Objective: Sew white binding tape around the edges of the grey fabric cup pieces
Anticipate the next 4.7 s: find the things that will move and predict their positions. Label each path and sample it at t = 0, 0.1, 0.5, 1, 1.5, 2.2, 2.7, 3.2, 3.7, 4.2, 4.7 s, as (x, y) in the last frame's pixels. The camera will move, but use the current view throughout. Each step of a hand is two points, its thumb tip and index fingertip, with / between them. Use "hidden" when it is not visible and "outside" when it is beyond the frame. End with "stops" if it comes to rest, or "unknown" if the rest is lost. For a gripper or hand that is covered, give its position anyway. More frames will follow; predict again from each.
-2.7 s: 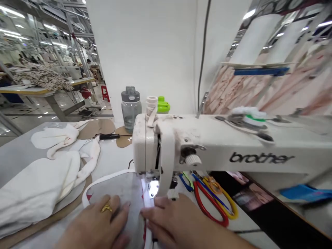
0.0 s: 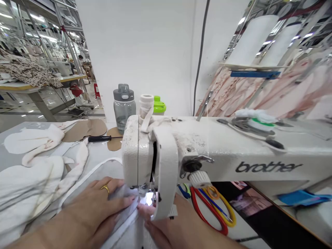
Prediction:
grey cup-shaped template: (104, 197) (103, 198) (99, 208) (103, 210) (107, 204) (106, 193) (107, 185) (104, 185) (104, 192) (95, 203) (104, 219)
white fabric cup piece: (106, 204) (105, 205) (102, 213) (105, 215) (108, 211) (108, 199) (109, 190) (106, 190) (104, 200) (96, 211) (106, 223)
right hand: (146, 221)/(146, 220) (147, 218)/(144, 214) (146, 224)/(142, 217) (148, 220)/(146, 218) (148, 222)/(146, 218) (148, 220)/(150, 223) (149, 221)/(156, 229) (150, 220)/(146, 218) (148, 217)/(149, 216) (148, 215)/(150, 215) (149, 216)/(147, 213)

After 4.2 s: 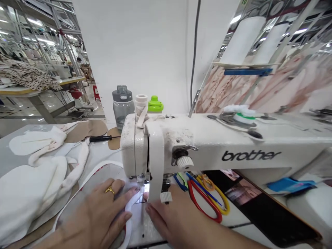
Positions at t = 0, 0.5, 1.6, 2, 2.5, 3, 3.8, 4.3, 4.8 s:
grey cup-shaped template: (99, 197) (107, 212) (131, 221) (136, 221) (124, 207) (122, 199) (120, 189) (118, 179) (118, 175)
white fabric cup piece: (100, 204) (109, 215) (129, 225) (130, 225) (124, 212) (122, 206) (120, 194) (120, 184) (119, 180)
left hand: (124, 209)/(137, 192) (130, 214)/(137, 196) (138, 230)/(139, 199) (135, 222)/(139, 194) (124, 229)/(139, 218) (116, 243)/(133, 215) (108, 226)/(131, 208) (114, 197)/(135, 193) (113, 188)/(134, 187)
right hand: (148, 207)/(150, 207) (149, 207)/(148, 205) (156, 215)/(154, 211) (156, 208)/(155, 206) (153, 203)/(153, 203) (153, 204)/(153, 203) (151, 220)/(156, 218) (149, 220)/(145, 206) (146, 219)/(139, 196)

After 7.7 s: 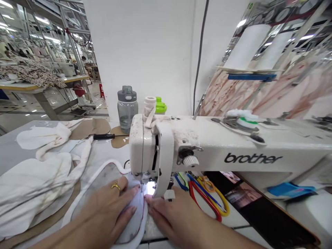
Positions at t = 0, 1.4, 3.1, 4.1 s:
grey cup-shaped template: (109, 204) (112, 182) (107, 194) (114, 205)
white fabric cup piece: (110, 207) (113, 187) (108, 199) (115, 208)
left hand: (130, 202)/(139, 189) (127, 197)/(140, 194) (125, 204)/(133, 201) (129, 208)/(138, 193)
right hand: (151, 207)/(147, 203) (150, 212)/(143, 195) (149, 211)/(144, 198) (152, 204)/(158, 212)

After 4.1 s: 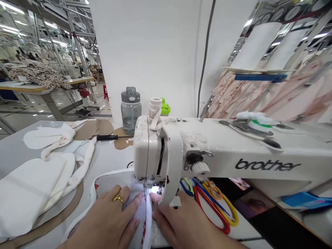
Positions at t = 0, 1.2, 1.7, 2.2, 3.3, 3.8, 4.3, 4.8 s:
grey cup-shaped template: (115, 211) (109, 222) outside outside outside hidden (39, 226) (80, 177)
white fabric cup piece: (116, 214) (111, 224) outside outside outside outside outside outside
left hand: (131, 214)/(140, 199) (124, 223)/(135, 207) outside/(114, 223) outside/(110, 219) outside outside unknown
right hand: (155, 211)/(161, 220) (146, 241)/(148, 230) outside outside outside outside outside outside

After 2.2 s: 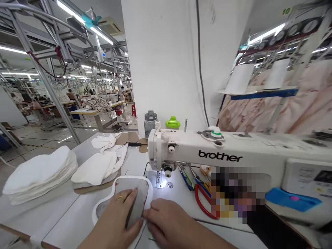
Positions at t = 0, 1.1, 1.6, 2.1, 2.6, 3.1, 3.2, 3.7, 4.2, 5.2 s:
grey cup-shaped template: (124, 204) (117, 192) (92, 193) (112, 173) (124, 161) stops
white fabric cup piece: (126, 209) (140, 208) (131, 208) (129, 215) (131, 222) (133, 215) (133, 214) (134, 214) (132, 222) (135, 226)
left hand: (135, 218)/(136, 191) (119, 211)/(134, 193) (107, 203)/(103, 213) unknown
right hand: (151, 227)/(147, 224) (143, 243)/(135, 228) (151, 247)/(144, 233) (154, 230)/(144, 224) (154, 229)/(143, 220) (149, 212)/(163, 222) (149, 209)/(164, 218) (148, 208)/(165, 216) (153, 203)/(157, 217) (146, 237)/(141, 206)

